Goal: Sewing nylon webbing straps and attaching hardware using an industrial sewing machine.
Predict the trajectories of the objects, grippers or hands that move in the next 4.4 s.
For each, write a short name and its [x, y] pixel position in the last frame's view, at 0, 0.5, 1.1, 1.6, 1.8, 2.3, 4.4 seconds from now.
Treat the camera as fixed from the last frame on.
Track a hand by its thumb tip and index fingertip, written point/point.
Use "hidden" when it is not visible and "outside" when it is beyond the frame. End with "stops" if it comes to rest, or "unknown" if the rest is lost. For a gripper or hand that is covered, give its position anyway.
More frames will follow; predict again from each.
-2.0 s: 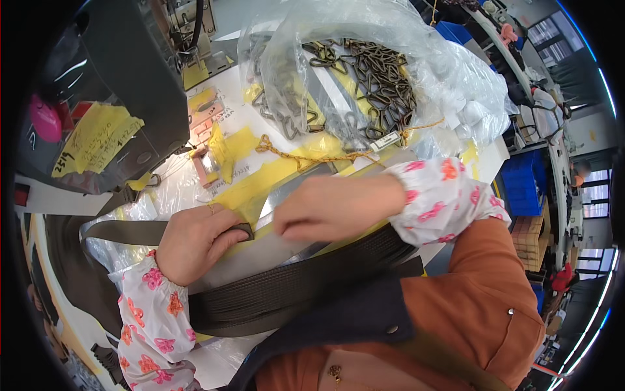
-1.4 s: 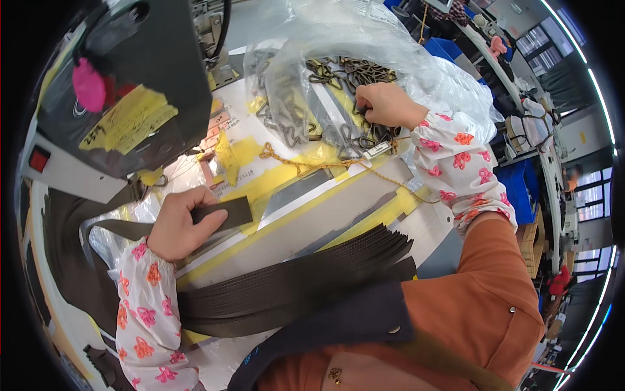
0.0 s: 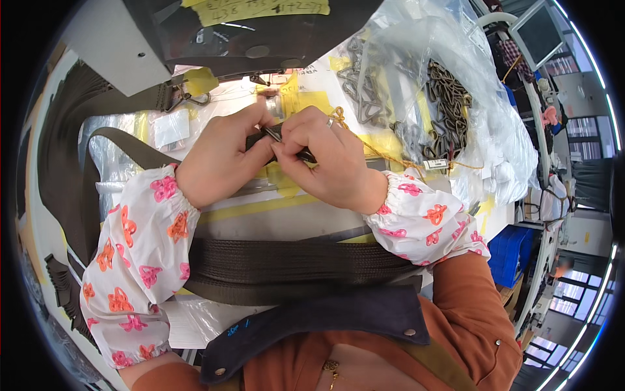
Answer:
dark olive webbing strap: [132, 147] [143, 148] [138, 168] [133, 162] [127, 163] [143, 148] [151, 108]
metal snap hook with triangular ring: [288, 144] [303, 162] [304, 161] [284, 153] [285, 153] [320, 141] hidden
left hand: [273, 140]/[267, 134] [259, 131]/[255, 123] [264, 149]/[278, 114] [272, 129]/[257, 133] [277, 130]/[265, 139] [298, 205]/[318, 188] [258, 153]/[278, 125]
right hand: [278, 147]/[291, 140] [292, 121]/[285, 144] [294, 120]/[289, 146] [286, 123]/[294, 133] [288, 124]/[297, 133] [303, 86]/[286, 108] [290, 126]/[283, 109]

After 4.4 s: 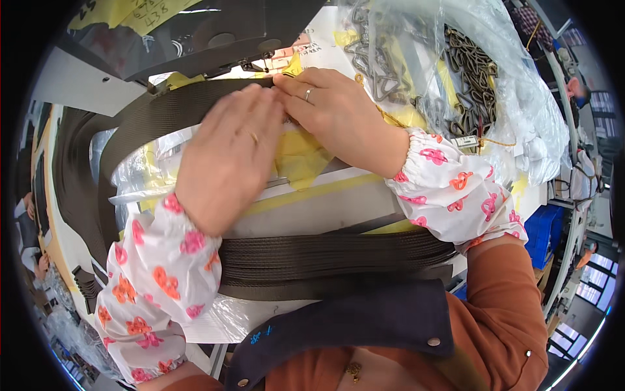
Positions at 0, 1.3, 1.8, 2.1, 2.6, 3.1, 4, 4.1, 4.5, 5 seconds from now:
dark olive webbing strap: [146, 119] [152, 116] [154, 119] [151, 114] [147, 112] [141, 110] [126, 116] [127, 115] [127, 116] [110, 123]
left hand: [264, 147]/[282, 114] [256, 119]/[269, 101] [253, 113]/[263, 98] [251, 108]/[258, 94] [246, 96]/[258, 82] [245, 89]/[258, 75] [254, 116]/[255, 109] [252, 114]/[255, 108] [237, 101]/[251, 91] [191, 97]/[195, 85]
right hand: [299, 113]/[288, 96] [305, 111]/[297, 99] [303, 107]/[295, 99] [303, 104]/[295, 96] [310, 88]/[290, 78] [311, 83]/[284, 72] [304, 107]/[290, 98] [307, 107]/[287, 94] [310, 93]/[284, 82] [307, 81]/[282, 72]

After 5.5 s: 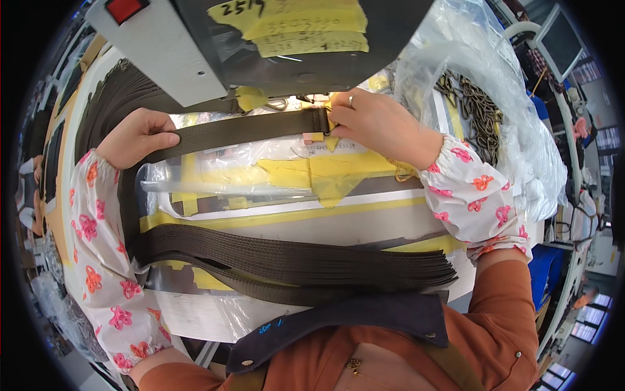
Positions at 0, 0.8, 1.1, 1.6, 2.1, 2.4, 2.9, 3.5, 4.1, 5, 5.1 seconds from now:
dark olive webbing strap: [190, 139] [119, 119] [128, 108] stops
metal snap hook with triangular ring: [328, 121] [211, 108] [223, 111] stops
dark olive webbing strap: hidden hidden [257, 240] [270, 222] [218, 180] [209, 162] [180, 160] [162, 158] [171, 156] [182, 161] [183, 164]
metal snap hook with triangular ring: hidden hidden hidden hidden hidden hidden hidden [361, 152] [311, 140] [340, 171] [340, 170]
left hand: [175, 137]/[169, 141] [104, 132]/[97, 123] [247, 225]/[249, 212] [245, 223]/[241, 210] [199, 174]/[205, 152] [336, 174]/[360, 144] [318, 180]/[314, 175] [301, 139]/[291, 143] [309, 147]/[299, 133] [304, 147]/[308, 127] [300, 158]/[318, 131]
right hand: [341, 129]/[342, 121] [239, 190]/[240, 180] [333, 260]/[343, 238] [379, 222]/[382, 218] [329, 223]/[323, 199] [383, 220]/[380, 205] [459, 97]/[461, 94] [370, 148]/[365, 137] [315, 143]/[323, 144] [326, 134]/[325, 163] [328, 128]/[326, 156]

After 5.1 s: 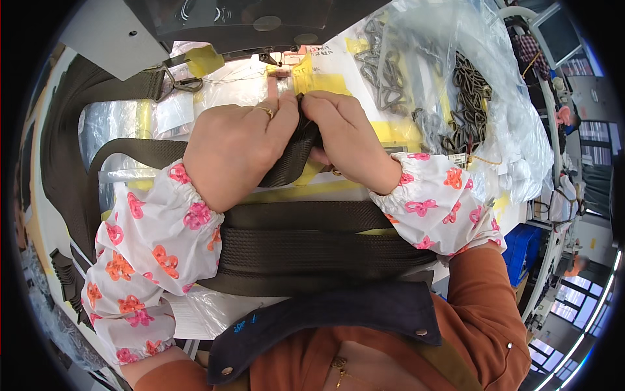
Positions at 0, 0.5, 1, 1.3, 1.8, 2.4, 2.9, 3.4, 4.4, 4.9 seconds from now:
dark olive webbing strap: [137, 149] [135, 143] [123, 147] [145, 132] [157, 108] [162, 113] [159, 108] [149, 105] [139, 113] [135, 102]
metal snap hook with triangular ring: [314, 143] [294, 138] [293, 137] [347, 117] [322, 97] [319, 85] hidden hidden hidden hidden
left hand: [269, 131]/[288, 98] [284, 110]/[274, 116] [276, 108]/[273, 115] [305, 173]/[328, 159] [267, 113]/[282, 90] [264, 119]/[277, 92] [260, 122]/[273, 100] [253, 107]/[276, 88] [251, 94]/[265, 80] [255, 79]/[261, 67]
right hand: [300, 95]/[297, 127] [295, 104]/[306, 117] [295, 104]/[305, 116] [320, 62]/[303, 85] [312, 78]/[305, 79] [301, 101]/[300, 66] [302, 106]/[300, 95] [308, 110]/[298, 91] [306, 100]/[299, 87] [313, 83]/[298, 72]

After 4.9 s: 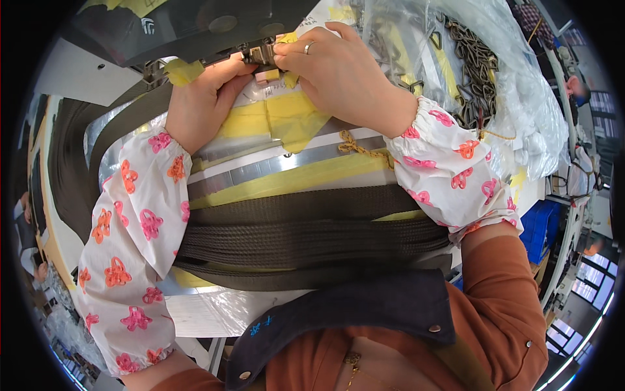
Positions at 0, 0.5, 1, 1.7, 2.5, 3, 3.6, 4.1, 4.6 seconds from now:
dark olive webbing strap: [127, 119] [125, 113] [120, 123] [120, 122] [164, 90] [118, 128] [62, 133] stops
metal snap hook with triangular ring: hidden hidden hidden hidden [270, 59] [252, 99] [172, 89] stops
dark olive webbing strap: [254, 210] [254, 210] [254, 210] [254, 210] [254, 210] [254, 210] [254, 210] [201, 178] [138, 154]
left hand: [244, 76]/[249, 62] [239, 73]/[247, 60] [250, 97]/[257, 91] [243, 88]/[250, 80] [165, 85]/[164, 71] [130, 119]/[124, 113] [102, 128]/[96, 110] [155, 162]/[143, 159] [285, 154]/[274, 146]
right hand: [304, 71]/[287, 61] [304, 67]/[284, 58] [299, 97]/[288, 87] [304, 81]/[284, 71] [298, 67]/[279, 58] [263, 117]/[271, 103] [290, 214]/[292, 190] [318, 193]/[316, 173] [479, 77]/[484, 72]

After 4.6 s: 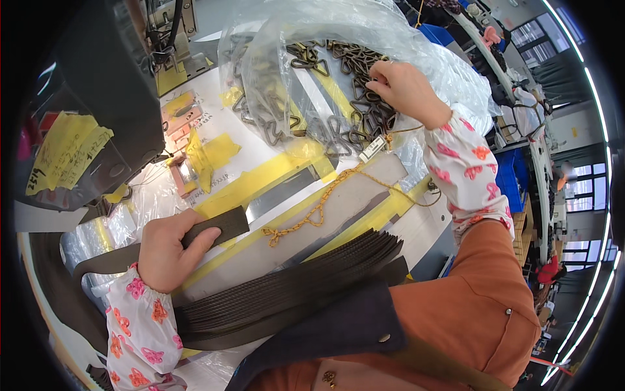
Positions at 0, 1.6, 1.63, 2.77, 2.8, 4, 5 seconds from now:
dark olive webbing strap: [107, 262] [102, 256] [102, 256] [101, 266] [102, 267] [105, 243] [110, 236]
metal snap hook with triangular ring: hidden [209, 181] [213, 177] [220, 200] [221, 201] [235, 186] [205, 167]
left hand: [214, 231]/[205, 227] [209, 193]/[196, 188] [211, 194]/[197, 189] [197, 195]/[196, 194] [198, 195]/[197, 198] [174, 196]/[176, 176] [190, 199]/[193, 178]
right hand: [372, 82]/[376, 75] [203, 184]/[214, 170] [204, 187]/[215, 178] [206, 183]/[220, 197] [205, 184]/[219, 196] [199, 147]/[192, 177] [201, 181]/[195, 165]

